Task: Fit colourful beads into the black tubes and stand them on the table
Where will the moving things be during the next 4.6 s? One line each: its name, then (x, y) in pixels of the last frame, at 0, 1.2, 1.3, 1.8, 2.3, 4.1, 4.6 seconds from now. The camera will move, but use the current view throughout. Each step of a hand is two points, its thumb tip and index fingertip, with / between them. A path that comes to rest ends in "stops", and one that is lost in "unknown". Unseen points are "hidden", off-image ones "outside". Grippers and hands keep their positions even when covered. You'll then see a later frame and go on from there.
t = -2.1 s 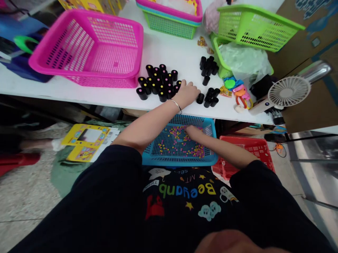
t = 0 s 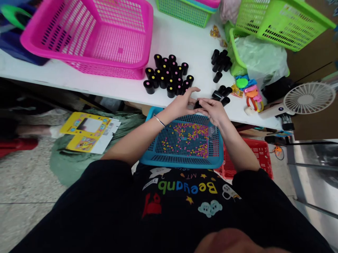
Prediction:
black tube: (198, 105) (192, 89) stops
black tube: hidden (210, 108) (203, 110) (201, 109) (201, 108) (187, 92) (187, 92)
black tube: (217, 96) (217, 96) (217, 96) (217, 96) (217, 96) (213, 99) (201, 105)
left hand: (196, 111)/(199, 92) (206, 112)/(209, 107) (203, 114)/(205, 109) (201, 114)/(201, 110) (203, 113)/(200, 112) (210, 102)/(211, 94) (203, 109)/(203, 104)
right hand: (197, 99)/(195, 99) (187, 137)/(188, 140) (191, 134)/(188, 137) (204, 108)/(202, 113) (203, 105)/(201, 103) (188, 136)/(190, 141) (192, 140)/(191, 139)

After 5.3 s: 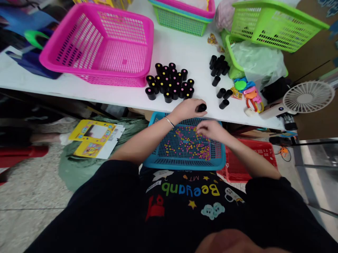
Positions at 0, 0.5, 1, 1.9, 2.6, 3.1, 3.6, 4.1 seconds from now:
black tube: (201, 108) (200, 107) (200, 107) (201, 107) (199, 107) (196, 98) stops
black tube: (224, 104) (224, 104) (224, 104) (224, 104) (224, 104) (224, 104) (209, 111) (207, 110)
left hand: (203, 112)/(204, 108) (205, 112)/(199, 111) (205, 112)/(200, 111) (205, 112)/(198, 112) (202, 110)/(195, 108) (220, 111)/(223, 95) (208, 116)/(214, 109) (207, 117)/(212, 102)
right hand: (199, 129)/(196, 131) (202, 104)/(203, 106) (208, 105)/(201, 109) (202, 103)/(202, 102) (201, 112)/(199, 110) (196, 138)/(190, 138) (198, 138)/(200, 140) (212, 109)/(209, 109)

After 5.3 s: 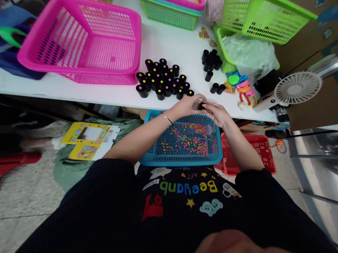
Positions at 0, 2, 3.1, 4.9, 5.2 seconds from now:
black tube: (201, 105) (192, 90) stops
black tube: (214, 88) (199, 104) (199, 105) (195, 95) (195, 95)
black tube: (221, 89) (221, 89) hidden (207, 110) (205, 109)
left hand: (203, 113)/(205, 102) (199, 111)/(204, 96) (200, 112)/(205, 92) (208, 112)/(211, 107) (205, 114)/(209, 107)

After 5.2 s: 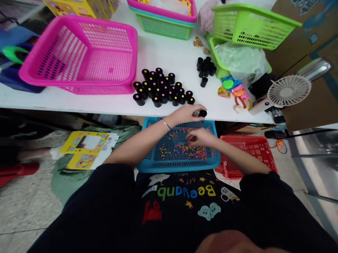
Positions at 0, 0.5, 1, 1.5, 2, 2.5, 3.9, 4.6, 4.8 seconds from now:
black tube: (202, 113) (201, 112) (203, 112) (203, 112) (201, 110) (190, 101) (187, 91) stops
bunch of black tubes: (206, 68) (206, 68) (206, 68) (206, 68) (206, 68) (206, 68) (201, 87) (201, 93) (205, 97)
left hand: (201, 118)/(205, 111) (201, 118)/(205, 103) (201, 118)/(205, 110) (202, 118)/(203, 113) (201, 116)/(204, 106) (177, 118)/(181, 117) (185, 124)/(187, 128) (186, 120)/(189, 125) (188, 119)/(191, 124)
right hand: (192, 142)/(189, 141) (204, 113)/(208, 105) (205, 110)/(209, 100) (203, 110)/(202, 106) (202, 108)/(201, 102) (180, 112)/(187, 90) (194, 80)/(195, 83) (192, 89)/(189, 87) (197, 94)/(193, 90)

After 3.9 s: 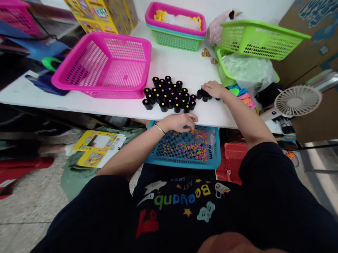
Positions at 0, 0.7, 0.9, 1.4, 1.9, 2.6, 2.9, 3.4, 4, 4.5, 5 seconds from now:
black tube: hidden hidden hidden (205, 103) (206, 114) (205, 118) (205, 118) (203, 119) stops
bunch of black tubes: (207, 94) (207, 101) (210, 105) (218, 102) (220, 106) stops
left hand: (190, 130)/(191, 134) (191, 126)/(194, 131) (192, 125)/(195, 130) (213, 122)/(209, 100) (209, 122)/(209, 102) (204, 123)/(207, 116) (204, 123)/(206, 116) (201, 125)/(208, 107) (200, 127)/(206, 110) (199, 126)/(205, 111) (198, 125)/(206, 112)
right hand: (201, 88)/(201, 90) (198, 96)/(195, 95) (203, 101)/(199, 98) (216, 80)/(211, 91) (199, 141)/(193, 142) (190, 168)/(188, 171) (191, 166)/(192, 168) (208, 119)/(205, 122) (202, 118)/(205, 117) (203, 117)/(203, 114) (202, 117)/(202, 115)

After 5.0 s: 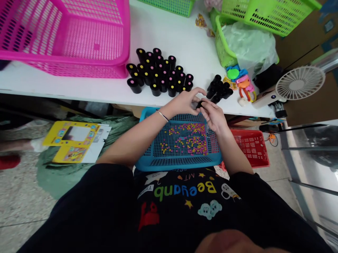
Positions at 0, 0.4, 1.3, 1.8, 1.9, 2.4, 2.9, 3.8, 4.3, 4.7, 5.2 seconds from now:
black tube: (200, 105) (200, 104) (201, 105) (202, 104) (201, 104) (200, 107) (197, 101) (190, 89) stops
black tube: (210, 93) (210, 93) (210, 93) (210, 93) (210, 93) (210, 93) (210, 93) (202, 105) (202, 106) (202, 105) (196, 102)
left hand: (196, 111)/(204, 97) (196, 112)/(204, 98) (198, 112)/(205, 97) (195, 110)/(204, 98) (195, 110)/(204, 98) (198, 110)/(203, 103) (204, 105)/(208, 90) (201, 112)/(202, 104) (202, 112)/(202, 105) (201, 111)/(202, 105) (195, 108)/(199, 97)
right hand: (201, 101)/(200, 100) (198, 100)/(199, 99) (201, 100)/(200, 99) (201, 98)/(200, 98) (201, 98)/(200, 97) (198, 117)/(201, 108) unknown

